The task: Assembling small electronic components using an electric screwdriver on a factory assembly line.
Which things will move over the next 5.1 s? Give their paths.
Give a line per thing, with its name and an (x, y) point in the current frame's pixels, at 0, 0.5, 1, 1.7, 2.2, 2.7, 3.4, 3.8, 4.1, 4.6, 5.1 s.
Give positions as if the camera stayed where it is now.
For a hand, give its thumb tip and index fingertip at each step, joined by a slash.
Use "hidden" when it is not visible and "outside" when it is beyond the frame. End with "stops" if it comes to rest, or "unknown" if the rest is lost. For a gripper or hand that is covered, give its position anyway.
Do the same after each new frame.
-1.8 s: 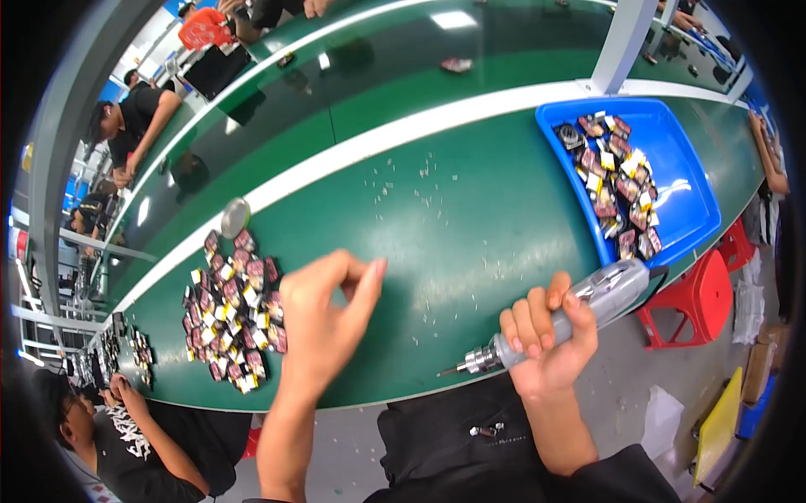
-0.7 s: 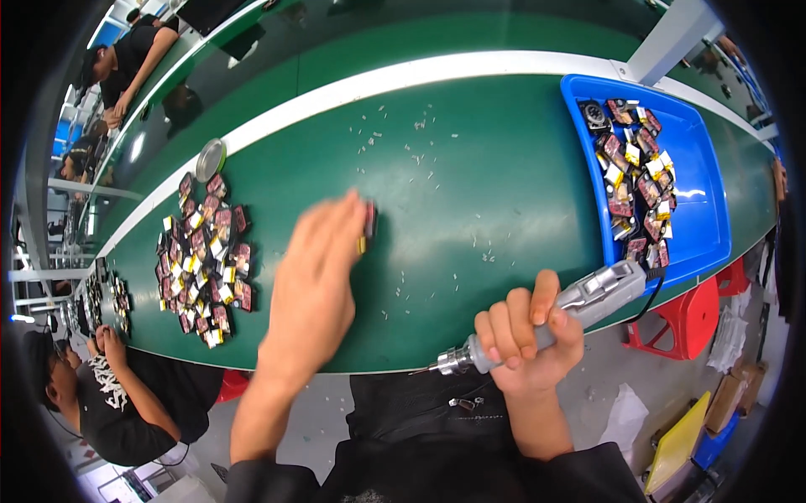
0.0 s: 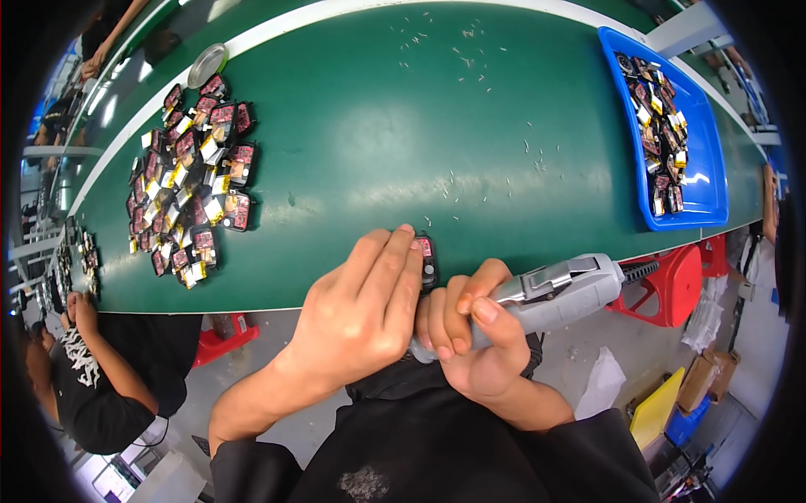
grey electric screwdriver: (516, 306) (589, 298) (569, 241) (551, 209) (590, 247) (604, 244) (607, 256) (592, 300) (594, 313) (631, 273) (623, 237)
small black and red electronic module: (423, 259) (429, 271) (429, 271) (425, 267) (109, 148) hidden hidden hidden hidden hidden hidden
tiny silver screw: hidden hidden hidden hidden hidden hidden (411, 255) (430, 311) (436, 317) (477, 286) (494, 261)
left hand: (396, 284)/(404, 246) (401, 312)/(411, 267) (401, 307)/(413, 262) (407, 305)/(422, 263) (167, 181)/(156, 143) (386, 70)/(393, 53) (394, 255)/(399, 250) (424, 307)/(435, 309) (433, 313)/(431, 315) (426, 276)/(426, 257) outside
right hand: (480, 302)/(473, 299) (620, 292)/(588, 300) (637, 194)/(590, 223) (545, 220)/(532, 221) (604, 230)/(582, 229) (585, 236)/(576, 238) (623, 236)/(605, 239) (681, 277)/(659, 279) (680, 299)/(657, 301) (682, 247)/(666, 250) (626, 228)/(613, 227)

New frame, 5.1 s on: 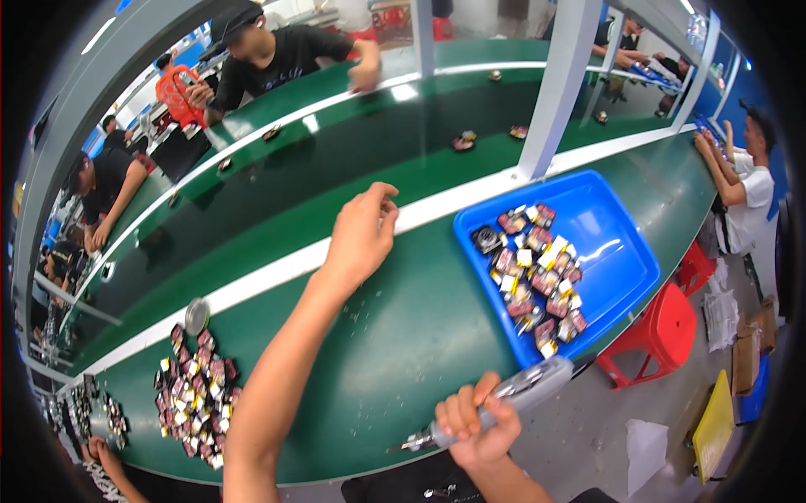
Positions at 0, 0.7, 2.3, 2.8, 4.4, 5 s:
grey electric screwdriver: (494, 405) (511, 389) (479, 419) hidden (413, 473) (413, 473)
small black and red electronic module: (463, 141) (475, 150) (304, 459) (307, 461) (344, 458) (346, 458)
tiny silver screw: (387, 450) hidden (405, 453) hidden hidden hidden
left hand: (390, 210)/(391, 193) (464, 160)/(462, 141) (332, 460)/(320, 441) (322, 451)/(319, 439) (348, 457)/(350, 448) (354, 455)/(349, 446)
right hand: (495, 398)/(482, 401) (480, 404)/(469, 411) (506, 387)/(497, 394) unknown

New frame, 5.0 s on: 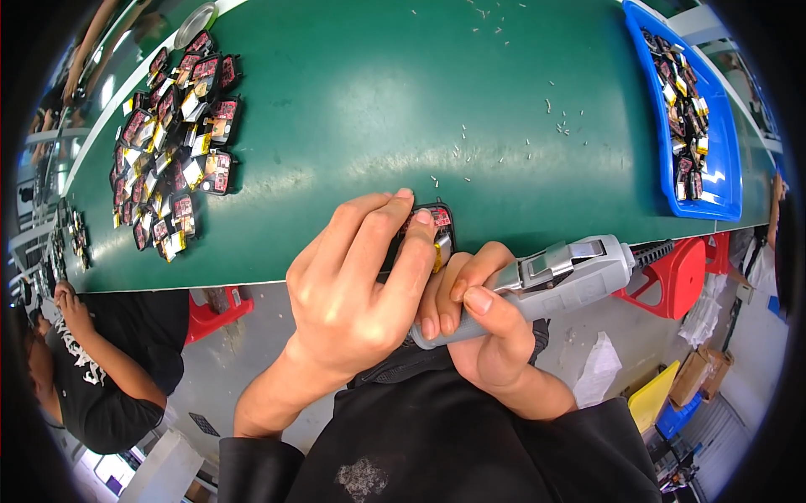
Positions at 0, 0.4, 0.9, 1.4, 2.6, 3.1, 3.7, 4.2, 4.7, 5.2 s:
grey electric screwdriver: (523, 290) (527, 291) (645, 279) (592, 198) (668, 215) (627, 227) (637, 223) (642, 225) (642, 278) (651, 295)
small black and red electronic module: (433, 234) (432, 233) (436, 238) (441, 239) (214, 194) hidden hidden hidden hidden hidden
tiny silver screw: hidden hidden hidden hidden hidden hidden hidden (421, 143) (445, 295) (451, 292)
left hand: (408, 239)/(412, 217) (406, 262)/(412, 225) (402, 276)/(418, 231) (406, 266)/(415, 226) (224, 223)/(195, 166) (211, 102)/(206, 56) outside (402, 138)/(400, 134) (438, 284)/(449, 283) (443, 289)/(444, 288)
right hand: (473, 295)/(468, 291) (478, 294)/(472, 289) (749, 279)/(706, 289) (714, 146)/(661, 170) (698, 195)/(667, 191) (634, 207)/(616, 214) (622, 220)/(613, 227) (650, 214)/(632, 220) (735, 255)/(716, 258) (736, 286)/(714, 286)

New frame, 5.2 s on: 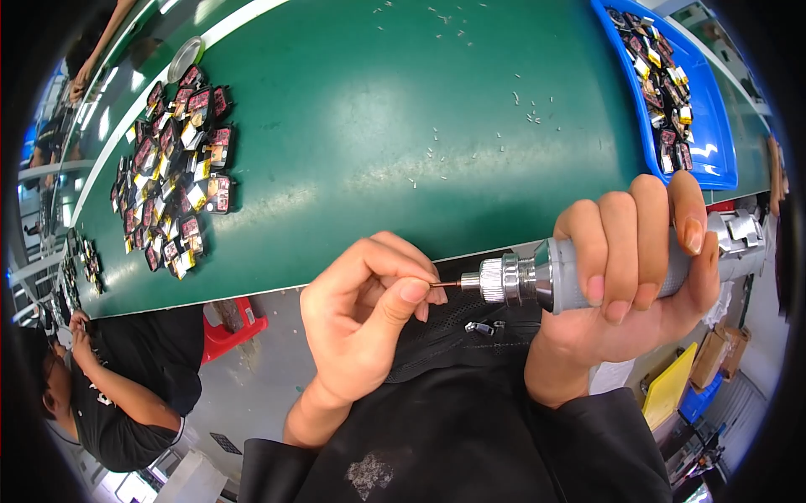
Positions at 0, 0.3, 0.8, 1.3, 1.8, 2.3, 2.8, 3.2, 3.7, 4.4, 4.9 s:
grey electric screwdriver: (623, 267) (619, 247) (632, 209) (609, 196) (608, 189) (609, 184) (611, 187) (600, 195) (572, 252) (519, 279) (525, 273)
small black and red electronic module: outside outside outside outside outside outside outside (366, 179) (368, 212) (427, 239) (426, 245)
tiny silver screw: (431, 284) (455, 273) (468, 239) (446, 234) (457, 222) (456, 215) (448, 233) (442, 245) (410, 318) hidden hidden
left hand: (422, 281)/(425, 281) (444, 272)/(436, 273) (477, 258)/(461, 221) outside outside outside outside (344, 232)/(367, 165) (349, 224)/(363, 190) (398, 262)/(404, 224) (400, 269)/(403, 231)
right hand: (717, 245)/(692, 249) (705, 213)/(682, 222) (697, 177)/(678, 182) (622, 175)/(605, 179) (605, 185)/(591, 186) (607, 180)/(591, 182) (613, 169)/(596, 171) (628, 165)/(614, 170) (590, 220)/(574, 230) (460, 282)/(456, 280) (494, 281)/(484, 281)

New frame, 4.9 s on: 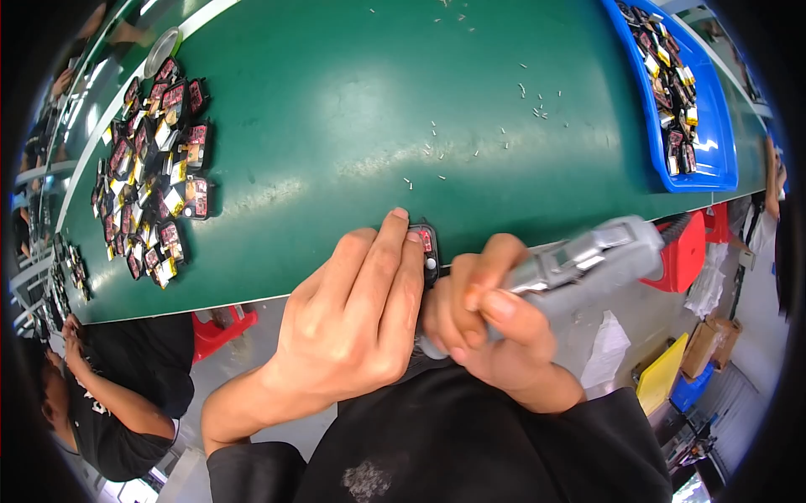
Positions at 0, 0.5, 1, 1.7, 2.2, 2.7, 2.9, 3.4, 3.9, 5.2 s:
grey electric screwdriver: (535, 287) (606, 221) (554, 207) (644, 207) (596, 206) (616, 211) (616, 218) (603, 225) (615, 293) (618, 206)
small black and red electronic module: (424, 251) (421, 255) (425, 260) (267, 249) hidden hidden hidden hidden hidden hidden
tiny silver screw: hidden hidden hidden hidden hidden hidden hidden (377, 248) (405, 320) (434, 255)
left hand: (395, 274)/(398, 235) (387, 282)/(396, 242) (396, 282)/(409, 242) (269, 278)/(263, 228) (190, 174)/(180, 131) (381, 197)/(397, 173) (359, 183)/(367, 168) (366, 255)/(361, 253) (384, 307)/(407, 319) (291, 41)/(280, 95)
right hand: (502, 296)/(490, 294) (733, 175)/(680, 188) (695, 146)/(620, 192) (710, 173)/(681, 177) (606, 189)/(580, 205) (610, 200)/(585, 217) (610, 203)/(588, 220) (629, 197)/(611, 211) (733, 252)/(705, 267) (637, 181)/(615, 191)

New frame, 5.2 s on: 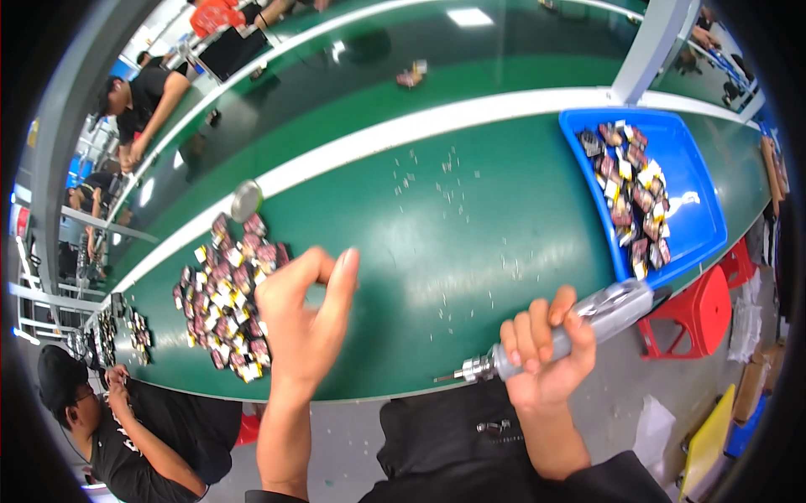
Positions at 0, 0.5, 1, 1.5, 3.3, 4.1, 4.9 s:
grey electric screwdriver: (563, 333) (560, 327) (558, 330) (542, 353) (465, 355) (554, 345) (558, 338)
small black and red electronic module: (411, 75) (402, 69) (381, 82) (392, 358) (414, 380) (194, 361) hidden
tiny silver screw: (436, 380) (436, 378) (431, 391) (425, 403) hidden hidden hidden
left hand: (346, 250)/(342, 281) (399, 97)/(387, 74) (375, 102)/(375, 80) (379, 371)/(389, 334) (406, 398)/(415, 368) (229, 344)/(218, 315) (411, 349)/(417, 332)
right hand: (578, 312)/(561, 323) (553, 320)/(538, 331) (555, 323)/(542, 332) (551, 330)/(540, 339) (497, 322)/(476, 354) (577, 321)/(555, 328) (556, 331)/(539, 345)

